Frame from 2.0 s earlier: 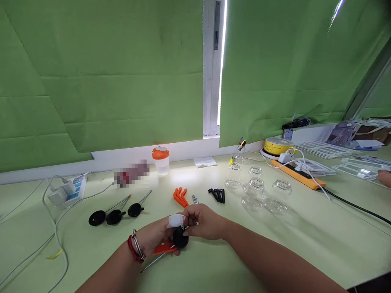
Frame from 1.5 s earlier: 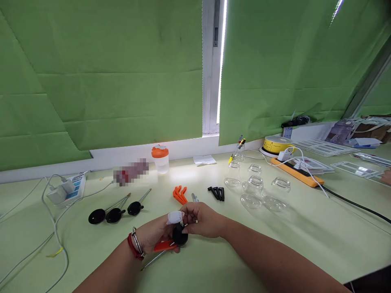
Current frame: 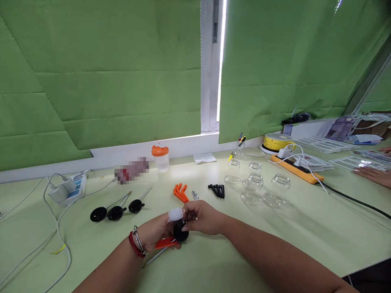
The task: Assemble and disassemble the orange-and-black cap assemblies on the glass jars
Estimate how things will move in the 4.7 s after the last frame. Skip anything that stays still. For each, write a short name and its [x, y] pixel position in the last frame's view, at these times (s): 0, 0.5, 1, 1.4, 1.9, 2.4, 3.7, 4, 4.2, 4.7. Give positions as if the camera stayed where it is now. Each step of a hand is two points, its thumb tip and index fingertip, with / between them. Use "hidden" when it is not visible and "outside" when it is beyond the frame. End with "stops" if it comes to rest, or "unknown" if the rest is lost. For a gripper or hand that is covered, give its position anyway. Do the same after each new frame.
orange-and-black cap assembly: [180, 233] [180, 233] [181, 234] [181, 235] [180, 236] [180, 235] [180, 221] stops
left hand: [185, 211]/[190, 228] [186, 212]/[190, 227] [185, 215]/[190, 221] [185, 215]/[190, 223] [186, 215]/[189, 223] [186, 215]/[189, 223] [194, 240]/[188, 201] [194, 240]/[188, 204] [196, 240]/[189, 206] [195, 241]/[187, 200]
right hand: [183, 233]/[184, 222] [182, 232]/[186, 223] [183, 234]/[185, 225] [184, 231]/[183, 224] [186, 231]/[183, 224] [186, 229]/[182, 225] [186, 222]/[186, 225] [187, 222]/[184, 224] [186, 222]/[182, 219] [185, 219]/[184, 212]

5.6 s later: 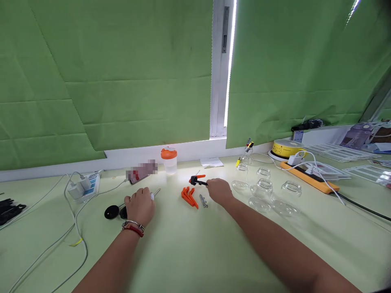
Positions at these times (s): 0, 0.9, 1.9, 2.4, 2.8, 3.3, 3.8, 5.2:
black cap with metal tube: hidden [154, 206] [172, 206] [174, 205] [176, 207] [180, 209] [182, 210] [187, 219]
orange lever handle: hidden [192, 196] [207, 190] [204, 198] [202, 200] [201, 205] [201, 205] [195, 215]
left hand: [150, 195]/[150, 194] [154, 204]/[154, 204] [175, 208]/[176, 200] [181, 208]/[180, 203] [185, 209]/[182, 203] [189, 213]/[186, 203] [192, 219]/[189, 203] [186, 207]/[195, 208]
right hand: [208, 186]/[209, 189] [196, 196]/[200, 200] [210, 195]/[211, 195] [211, 204]/[207, 200] [209, 206]/[206, 204] [207, 210]/[205, 209] [207, 210]/[204, 208] [204, 220]/[203, 219]

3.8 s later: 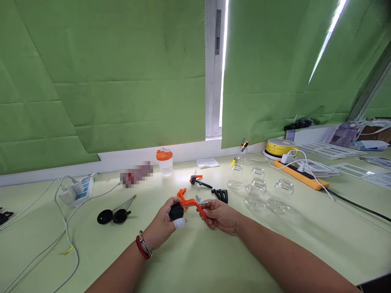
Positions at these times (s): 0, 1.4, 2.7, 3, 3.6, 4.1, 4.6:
black cap with metal tube: [177, 212] [181, 221] [171, 211] [171, 210] [173, 210] [183, 212] [194, 210]
orange lever handle: [197, 206] [191, 216] [178, 203] [179, 203] [180, 204] [190, 207] [203, 207]
small metal plunger rod: hidden hidden hidden hidden [194, 213] [194, 203] [193, 193]
left hand: [187, 221]/[185, 204] [181, 209]/[190, 209] [172, 200]/[175, 201] [172, 200]/[175, 200] [174, 201]/[177, 201] [182, 201]/[187, 203] [193, 197]/[199, 200]
right hand: [202, 210]/[200, 209] [200, 221]/[198, 220] [202, 217]/[201, 220] [203, 221]/[199, 224] [201, 233]/[198, 235] [191, 238]/[184, 243] [195, 186]/[194, 184]

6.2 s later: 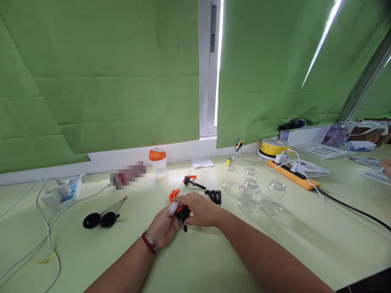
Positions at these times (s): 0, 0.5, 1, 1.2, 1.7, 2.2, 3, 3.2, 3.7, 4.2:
black cap with metal tube: [184, 214] [183, 225] [175, 208] [174, 207] [167, 202] [169, 200] [169, 200] [168, 201] [168, 197] [171, 196]
orange lever handle: [183, 208] [188, 211] [178, 194] [177, 193] [170, 189] [174, 191] [174, 191] [174, 191] [174, 196] [175, 199]
small metal plunger rod: [181, 224] [180, 218] [178, 213] [177, 211] [172, 207] hidden hidden hidden hidden hidden
black plastic handle piece: hidden hidden hidden [213, 193] [186, 207] [186, 207] [186, 205] [185, 206] [185, 211] [186, 218]
left hand: [180, 201]/[186, 203] [191, 218]/[194, 215] [178, 199]/[180, 199] [177, 198]/[178, 198] [170, 195]/[172, 194] [178, 207]/[175, 197] [180, 207]/[176, 196] [180, 207]/[176, 197] [179, 208]/[168, 187] [190, 229]/[177, 190]

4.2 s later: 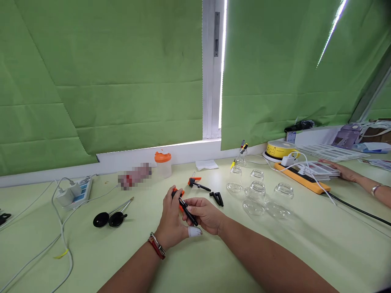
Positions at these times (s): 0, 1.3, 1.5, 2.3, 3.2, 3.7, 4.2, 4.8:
black cap with metal tube: [177, 196] [183, 214] [188, 233] stops
orange lever handle: [181, 199] [174, 234] [173, 241] stops
left hand: [195, 230]/[183, 190] [196, 235]/[188, 195] [195, 227]/[195, 208] [187, 213]/[193, 211] [189, 214]/[192, 217] stops
right hand: [187, 208]/[181, 205] [208, 194]/[205, 192] [206, 201]/[202, 202] [203, 203]/[201, 205] [189, 225]/[187, 220] [189, 231]/[187, 218] [188, 227]/[187, 219] [189, 225]/[187, 218]

